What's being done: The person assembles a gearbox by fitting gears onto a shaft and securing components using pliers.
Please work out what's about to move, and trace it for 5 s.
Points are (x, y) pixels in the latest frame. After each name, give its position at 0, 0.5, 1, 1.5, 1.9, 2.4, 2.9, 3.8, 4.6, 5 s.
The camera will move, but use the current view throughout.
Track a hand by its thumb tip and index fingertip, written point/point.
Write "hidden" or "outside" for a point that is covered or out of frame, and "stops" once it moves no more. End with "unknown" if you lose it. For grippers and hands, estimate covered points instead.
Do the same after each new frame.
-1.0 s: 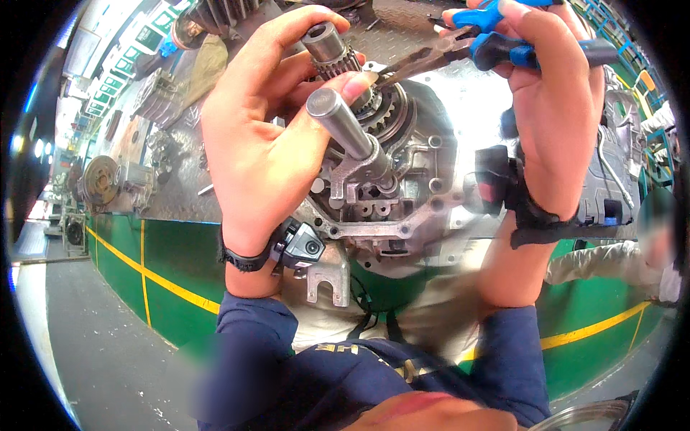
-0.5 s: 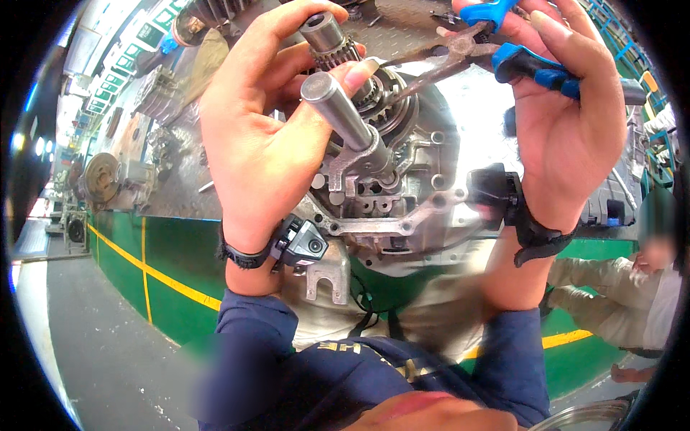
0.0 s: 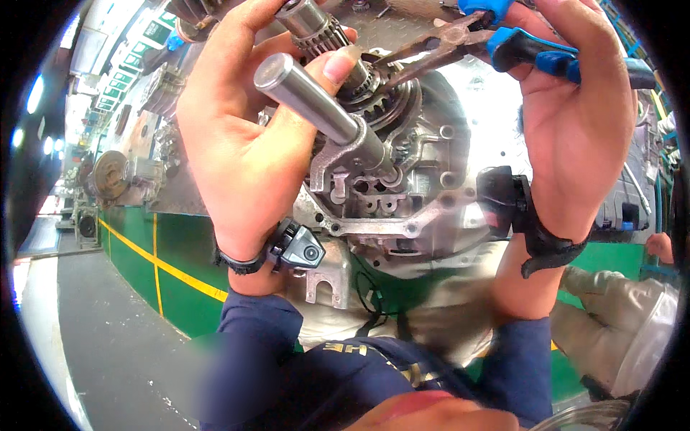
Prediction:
blue-handled needle-nose pliers: (477, 37) (498, 52) (480, 47) (494, 89) (516, 133) (566, 127) (578, 122) (577, 113) (635, 177) (524, 120)
left hand: (357, 51)/outside (352, 43)/outside (361, 35)/outside (310, 43)/outside (322, 63)/outside (355, 75)/(358, 12) (365, 88)/(367, 25) (394, 90)/(394, 25) (358, 74)/(347, 5) (319, 52)/outside
right hand: (565, 29)/outside (614, 42)/outside (616, 66)/(581, 8) unknown

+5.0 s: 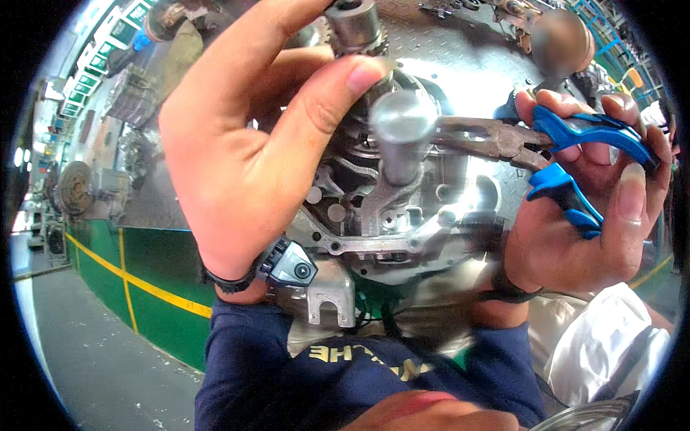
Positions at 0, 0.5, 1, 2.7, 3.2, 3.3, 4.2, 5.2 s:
blue-handled needle-nose pliers: (534, 149) (523, 149) (528, 200) (502, 157) (511, 127) (512, 119) (528, 142) (525, 125)
left hand: (357, 64)/outside (403, 70)/outside (362, 79)/(350, 5) (344, 73)/(319, 0) (351, 69)/(310, 1) (351, 69)/(308, 2) (355, 74)/(311, 6) (352, 71)/outside
right hand: (651, 222)/(654, 118) (603, 173)/(634, 117) (577, 288)/(664, 229) (626, 164)/(615, 86) (589, 124)/(599, 78) (585, 120)/(591, 72) (613, 161)/(619, 98) (587, 124)/(610, 88)

